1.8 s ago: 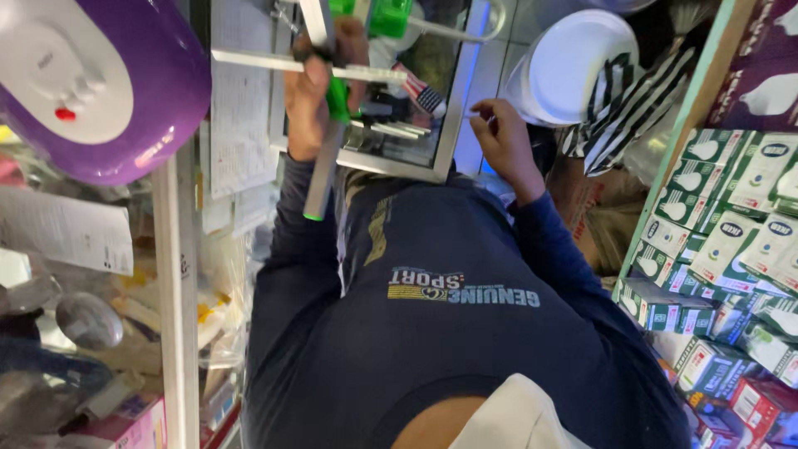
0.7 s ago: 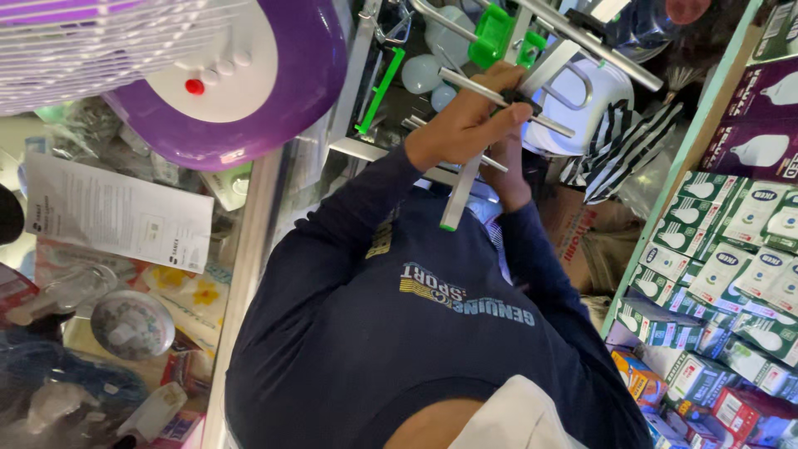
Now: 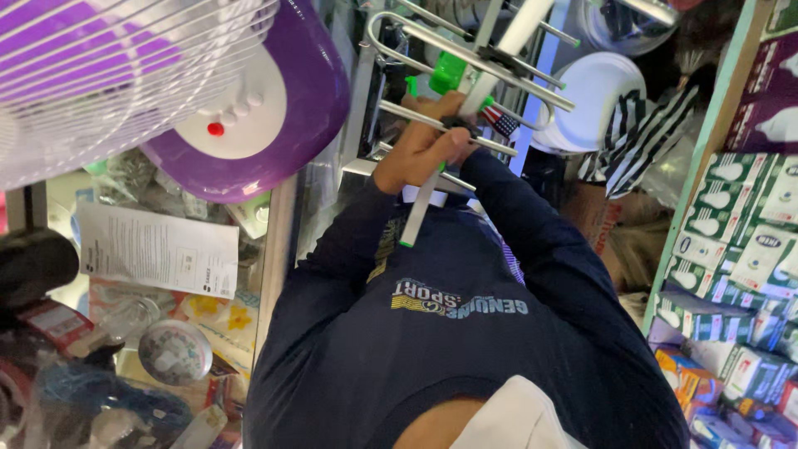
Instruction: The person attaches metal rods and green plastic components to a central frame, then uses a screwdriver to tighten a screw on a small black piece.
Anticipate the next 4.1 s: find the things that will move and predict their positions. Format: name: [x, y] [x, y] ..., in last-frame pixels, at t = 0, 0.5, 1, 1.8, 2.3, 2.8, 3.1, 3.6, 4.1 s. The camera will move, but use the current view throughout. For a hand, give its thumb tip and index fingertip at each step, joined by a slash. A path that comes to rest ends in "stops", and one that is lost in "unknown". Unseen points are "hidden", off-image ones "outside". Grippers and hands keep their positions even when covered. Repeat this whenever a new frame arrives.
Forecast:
metal antenna frame with rods and green fittings: [495, 62] [454, 35] [441, 48] [436, 53] [445, 58] [444, 61] [445, 61] [449, 64] [452, 66]
long green plastic strip: [411, 87] hidden hidden [617, 84] [574, 60] [573, 57] [577, 57] [566, 60] [561, 64]
left hand: [461, 138]/[467, 98] [436, 103]/[457, 99] [433, 117]/[450, 110] [426, 125]/[447, 90] [433, 117]/[451, 72] [449, 116]/[468, 100] [449, 118]/[458, 117] [456, 119]/[459, 121] [457, 121]/[459, 124]
right hand: [408, 129]/[409, 108] [436, 132]/[439, 127] [433, 136]/[437, 110] [611, 97]/[625, 57] [566, 86]/[576, 32] [563, 83]/[574, 33] [569, 82]/[573, 32] [565, 88]/[565, 35] [569, 93]/[508, 66]

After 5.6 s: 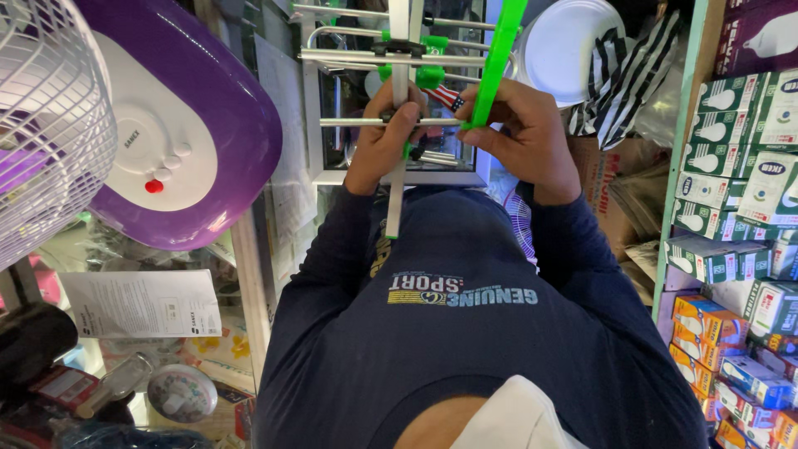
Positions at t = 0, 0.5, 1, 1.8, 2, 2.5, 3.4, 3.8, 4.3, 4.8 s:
metal antenna frame with rods and green fittings: [399, 52] [401, 52] [406, 54] [415, 55] [414, 56] [413, 56] [415, 59] [421, 59] stops
long green plastic strip: [501, 44] [508, 43] [514, 45] [525, 50] [521, 51] [520, 52] [520, 51] [526, 48] stops
left hand: [414, 104]/[416, 110] [414, 104]/[424, 109] [419, 107]/[428, 117] [432, 118]/[433, 128] [431, 118]/[433, 127] [433, 117]/[433, 128] [440, 118]/[433, 129] stops
right hand: [466, 135]/[467, 94] [475, 127]/[474, 96] [475, 133]/[475, 104] [485, 133]/[473, 117] [486, 133]/[471, 117] [488, 133]/[473, 117] [512, 125]/[474, 115] [509, 122]/[493, 92] [495, 129]/[530, 78] [489, 129]/[496, 94]

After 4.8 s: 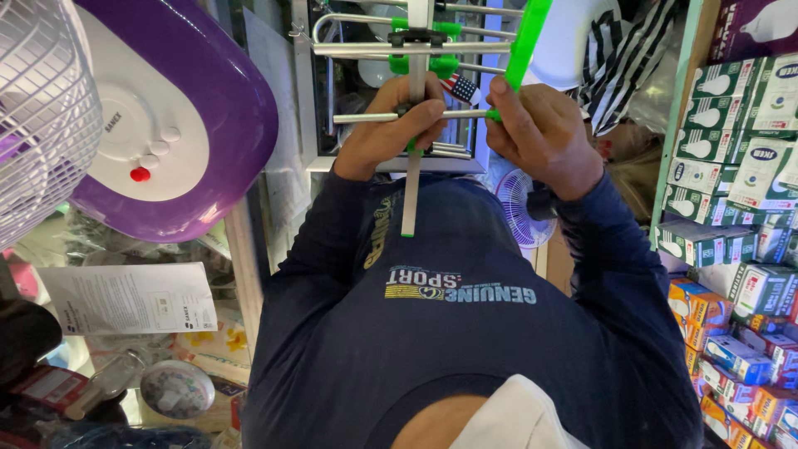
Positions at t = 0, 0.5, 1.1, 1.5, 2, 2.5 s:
metal antenna frame with rods and green fittings: [418, 41] [431, 41] [433, 46] [441, 53] [418, 60] [445, 60]
long green plastic strip: [527, 37] [537, 37] [547, 28] [555, 33] [521, 62] [552, 58]
left hand: [440, 105]/[432, 117] [448, 105]/[441, 117] [457, 109]/[448, 118] [460, 117]/[448, 128] [444, 126]/[444, 122] [464, 135]/[450, 79]
right hand: [487, 116]/[496, 80] [522, 112]/[513, 56] [637, 8]/outside outside [506, 50]/[500, 50] [537, 115]/[499, 84]

